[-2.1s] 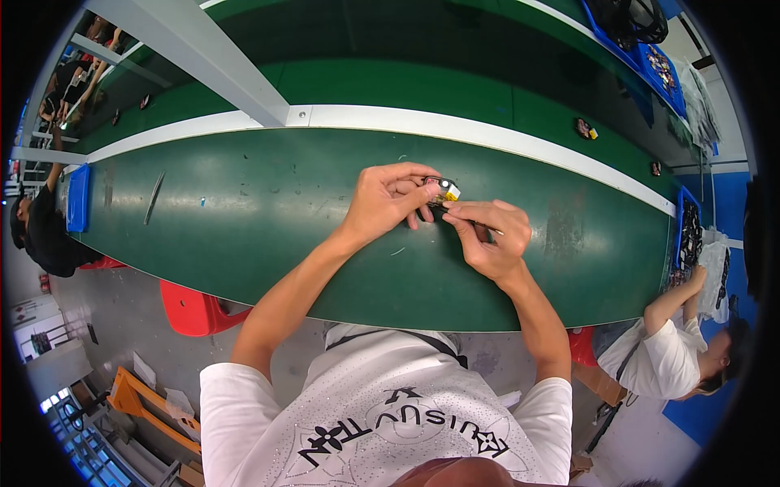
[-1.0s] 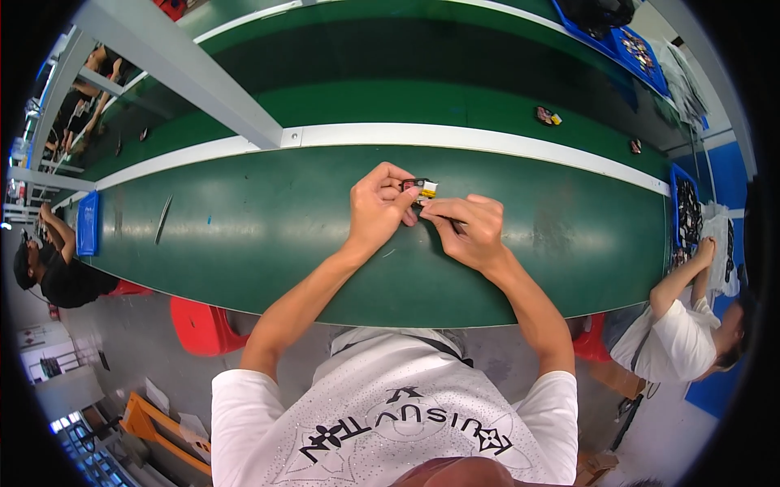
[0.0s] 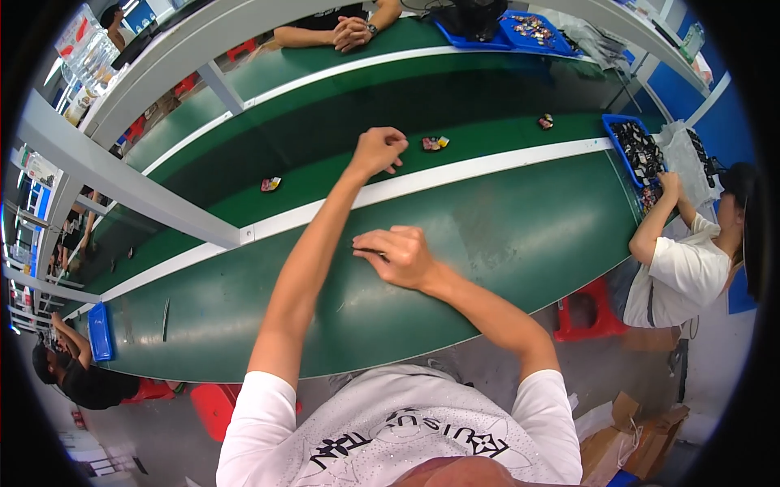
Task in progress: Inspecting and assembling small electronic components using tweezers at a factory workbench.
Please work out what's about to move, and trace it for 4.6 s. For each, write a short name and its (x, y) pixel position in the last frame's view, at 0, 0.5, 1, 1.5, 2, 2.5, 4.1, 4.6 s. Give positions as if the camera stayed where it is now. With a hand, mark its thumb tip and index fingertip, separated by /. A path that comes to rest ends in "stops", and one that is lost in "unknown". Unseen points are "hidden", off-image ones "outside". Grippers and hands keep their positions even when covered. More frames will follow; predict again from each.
black tweezers: (370, 251) (369, 250) (379, 226) (384, 236) stops
small black electronic module with battery: (433, 144) (422, 147) (345, 232) (323, 249) stops
left hand: (406, 141)/(404, 140) (416, 142)/(405, 147) (347, 229)/(347, 228) (342, 245)/(343, 241) stops
right hand: (361, 251)/(363, 247) (363, 250)/(363, 245) (369, 237)/(372, 227) (373, 244)/(377, 236) stops

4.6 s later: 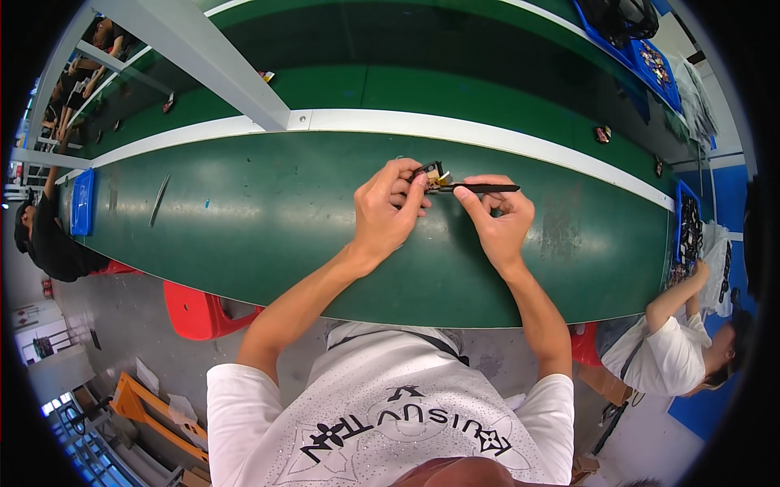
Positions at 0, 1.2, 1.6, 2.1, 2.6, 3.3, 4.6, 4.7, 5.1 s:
black tweezers: (478, 189) (481, 183) (480, 184) (483, 186) (486, 201) (484, 198) (478, 201) stops
left hand: (422, 179)/(420, 167) (425, 180)/(423, 169) (426, 181)/(424, 170) (427, 178)/(435, 169) (426, 176)/(439, 169) (427, 180)/(439, 171) stops
right hand: (461, 189)/(468, 181) (465, 187)/(468, 178) (465, 188)/(467, 180) (465, 193)/(469, 183) (461, 197)/(468, 193) (462, 197)/(469, 192) (456, 201)/(463, 196) stops

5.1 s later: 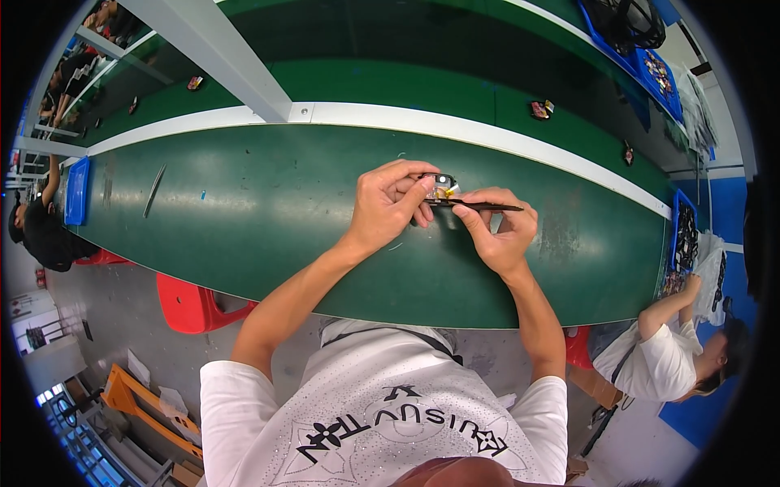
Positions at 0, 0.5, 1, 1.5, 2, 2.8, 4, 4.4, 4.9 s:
black tweezers: (479, 206) (481, 217) (468, 231) (453, 223) (461, 201) (468, 187) (485, 183) stops
small black electronic module with battery: (444, 189) (444, 191) (439, 191) (435, 188) (438, 174) (362, 63) stops
small black electronic module with battery: (541, 110) (541, 110) (541, 110) (541, 110) (541, 110) (503, 96) (449, 183) (472, 185) (477, 185)
right hand: (457, 205)/(467, 198) (455, 210)/(461, 207) (453, 216)/(450, 215) (448, 214)/(444, 215) (447, 197)/(450, 198) (457, 183)/(464, 180) (470, 185)/(477, 178) stops

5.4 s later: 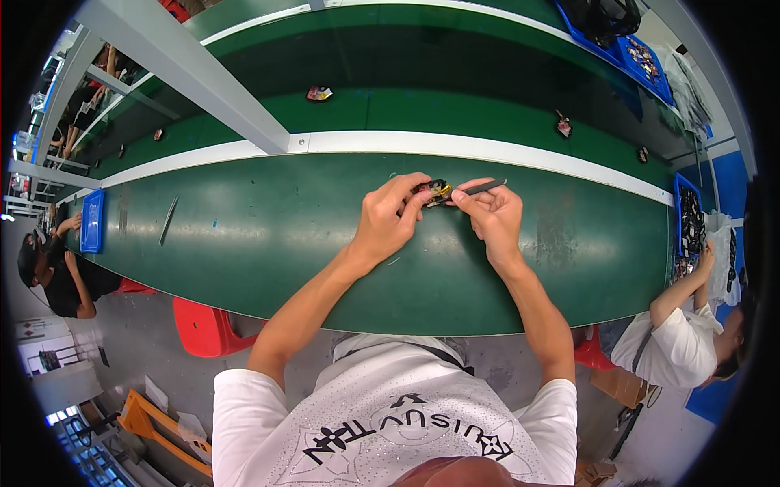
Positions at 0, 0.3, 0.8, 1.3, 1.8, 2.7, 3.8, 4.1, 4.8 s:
black tweezers: (475, 190) (475, 190) (474, 194) (470, 203) (468, 203) (466, 206) (460, 228) (461, 227) (465, 197)
small black electronic module with battery: (433, 192) (434, 193) (435, 194) (436, 192) (436, 193) (433, 196) (435, 197) (434, 197) (377, 85)
left hand: (425, 192)/(425, 181) (425, 194)/(427, 182) (422, 187)/(429, 180) (422, 186)/(430, 179) (421, 184)/(429, 177) (420, 186)/(427, 183) (433, 193)/(431, 184) (433, 192)/(428, 188) (379, 81)/(366, 75)
right hand: (458, 194)/(460, 189) (458, 194)/(459, 188) (456, 198)/(462, 192) (452, 203)/(457, 197) (451, 203)/(456, 197) (449, 207)/(455, 201) (445, 217)/(443, 219) (446, 217)/(446, 219) (453, 194)/(461, 189)

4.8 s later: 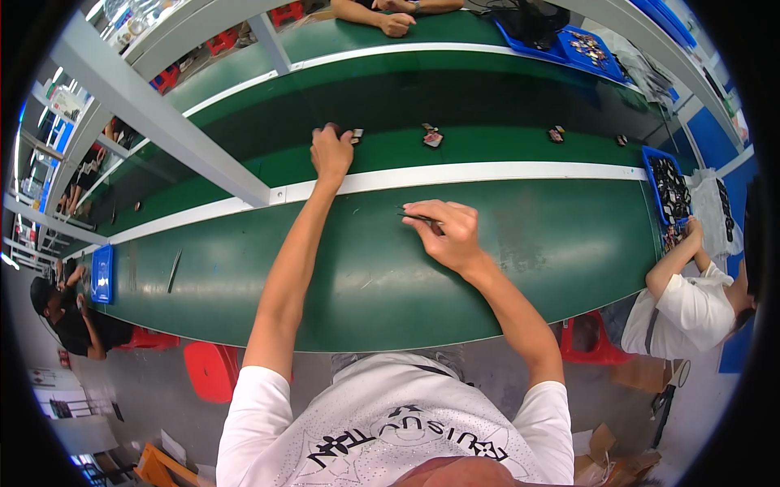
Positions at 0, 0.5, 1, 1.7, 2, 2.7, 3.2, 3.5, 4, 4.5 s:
black tweezers: (420, 218) (423, 220) (420, 223) (435, 208) (439, 205) (436, 209) (435, 211) stops
small black electronic module with battery: (433, 138) (437, 138) (429, 141) (370, 211) (359, 213) (364, 221) (367, 226) (369, 229) stops
left hand: (346, 131)/(334, 128) (433, 143)/(414, 148) (421, 143)/(412, 147) (377, 212)/(382, 207) (376, 215)/(383, 210) (383, 224)/(390, 219) (386, 228)/(395, 224) (387, 232)/(396, 227) stops
right hand: (410, 217)/(415, 212) (413, 220)/(416, 216) (412, 223)/(414, 219) (419, 215)/(424, 209) (425, 211)/(430, 204) (422, 217)/(427, 209) (421, 221)/(425, 215) stops

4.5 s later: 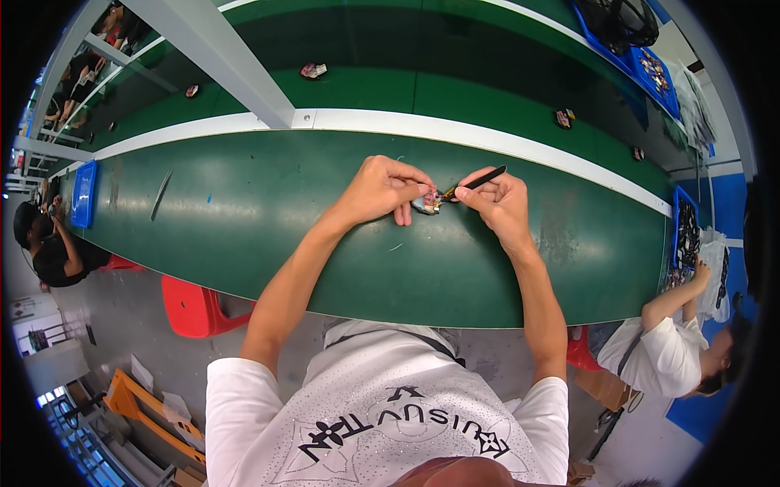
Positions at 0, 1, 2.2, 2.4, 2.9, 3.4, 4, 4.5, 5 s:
black tweezers: (475, 183) (487, 186) (488, 184) (488, 187) (489, 190) (486, 198) (486, 195) (486, 193) (477, 199)
small black electronic module with battery: (428, 201) (439, 192) stops
left hand: (423, 187)/(432, 189) (434, 177)/(441, 175) (430, 183)/(436, 171) (428, 177)/(443, 173) (434, 172)/(445, 176) (435, 176)/(445, 176) (436, 179)/(443, 179) (433, 180)/(440, 180) (429, 179)/(437, 178)

